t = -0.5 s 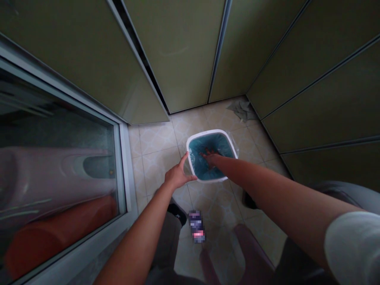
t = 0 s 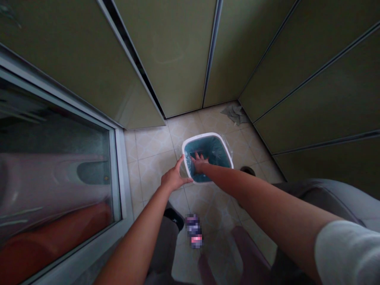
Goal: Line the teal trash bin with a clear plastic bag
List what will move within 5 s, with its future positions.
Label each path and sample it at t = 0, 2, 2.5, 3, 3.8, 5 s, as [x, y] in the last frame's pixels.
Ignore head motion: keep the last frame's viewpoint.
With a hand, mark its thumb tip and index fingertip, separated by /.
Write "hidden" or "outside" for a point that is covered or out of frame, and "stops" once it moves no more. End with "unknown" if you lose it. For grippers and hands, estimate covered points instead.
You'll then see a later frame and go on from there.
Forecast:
clear plastic bag: [209, 154] [208, 162] stops
left hand: [193, 180]/[181, 157] [212, 229]/[212, 221] unknown
right hand: [194, 176]/[190, 156] [264, 235]/[254, 228] [330, 199]/[304, 152] [338, 167]/outside [236, 180]/[227, 175] [232, 164]/[222, 159]

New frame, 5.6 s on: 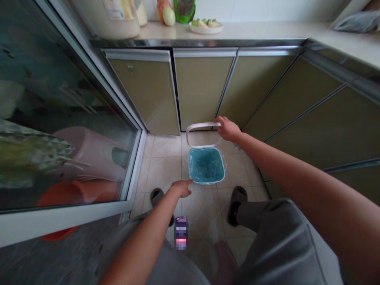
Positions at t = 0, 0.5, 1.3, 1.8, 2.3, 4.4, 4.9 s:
clear plastic bag: [207, 165] [207, 165] [207, 165] [207, 165] [207, 165] outside [225, 219]
left hand: [191, 194]/[193, 180] [193, 191]/[194, 181] [189, 167]/[188, 167] [186, 164]/[183, 162] [185, 163]/[184, 165] outside/[168, 262] [187, 196]/[187, 194]
right hand: [218, 128]/[215, 122] [218, 133]/[214, 119] [232, 160]/[232, 157] [225, 162]/[226, 160] [225, 159]/[225, 161] outside [261, 198]/[269, 204]

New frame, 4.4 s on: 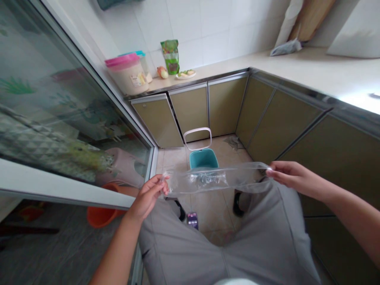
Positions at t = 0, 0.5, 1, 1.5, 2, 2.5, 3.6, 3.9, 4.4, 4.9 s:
clear plastic bag: [214, 179] [208, 182] [211, 186] [207, 191] [207, 183] stops
left hand: [164, 182]/[169, 178] [184, 173]/[185, 174] [190, 193]/[189, 196] [187, 178]/[185, 180] [185, 169]/[184, 170] [186, 164]/[182, 160] [187, 171]/[186, 169] [191, 178]/[190, 172] [190, 188]/[191, 186] [189, 180]/[189, 178]
right hand: [268, 172]/[274, 181] [235, 170]/[241, 173] [236, 183]/[244, 184] [233, 176]/[238, 176] [226, 160]/[230, 162] [226, 161]/[231, 161] [213, 157]/[214, 158] [215, 171]/[215, 171] [220, 173]/[218, 166] [228, 173]/[227, 170]

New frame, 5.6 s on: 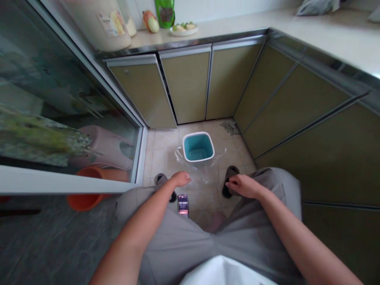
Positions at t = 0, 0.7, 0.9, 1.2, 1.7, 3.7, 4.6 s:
teal trash bin with white hinged rim: [198, 147] [198, 147] [198, 147] [198, 147] [198, 147] [190, 144] [190, 142]

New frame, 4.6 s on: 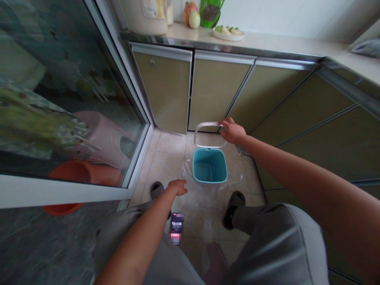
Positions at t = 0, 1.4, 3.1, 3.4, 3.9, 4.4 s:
clear plastic bag: [208, 190] [214, 198] [222, 220] [259, 246] [267, 186] [236, 171]
left hand: [187, 190]/[187, 183] [194, 169]/[191, 173] [206, 256]/[201, 249] [201, 188]/[201, 174] [196, 142]/[195, 95] [191, 169]/[195, 133]
right hand: [221, 131]/[218, 124] [237, 182]/[240, 183] outside [317, 228]/[299, 224] [329, 159]/[304, 136] [273, 174]/[263, 157]

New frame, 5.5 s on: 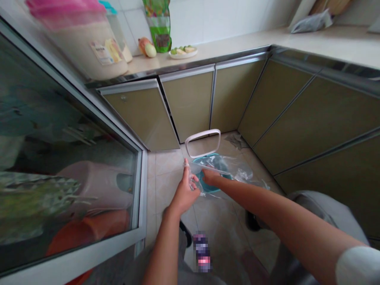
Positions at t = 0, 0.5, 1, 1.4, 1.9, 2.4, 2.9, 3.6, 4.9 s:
clear plastic bag: [217, 173] [212, 169] [212, 165] [211, 167] [213, 168] [213, 173] [213, 172] [213, 172] [214, 176]
left hand: [200, 190]/[185, 160] [203, 176]/[187, 156] [200, 170]/[197, 164] [197, 173]/[197, 168] [187, 177]/[186, 170] [202, 186]/[205, 182] [201, 186]/[202, 186] [197, 187]/[198, 188] [197, 186]/[195, 187]

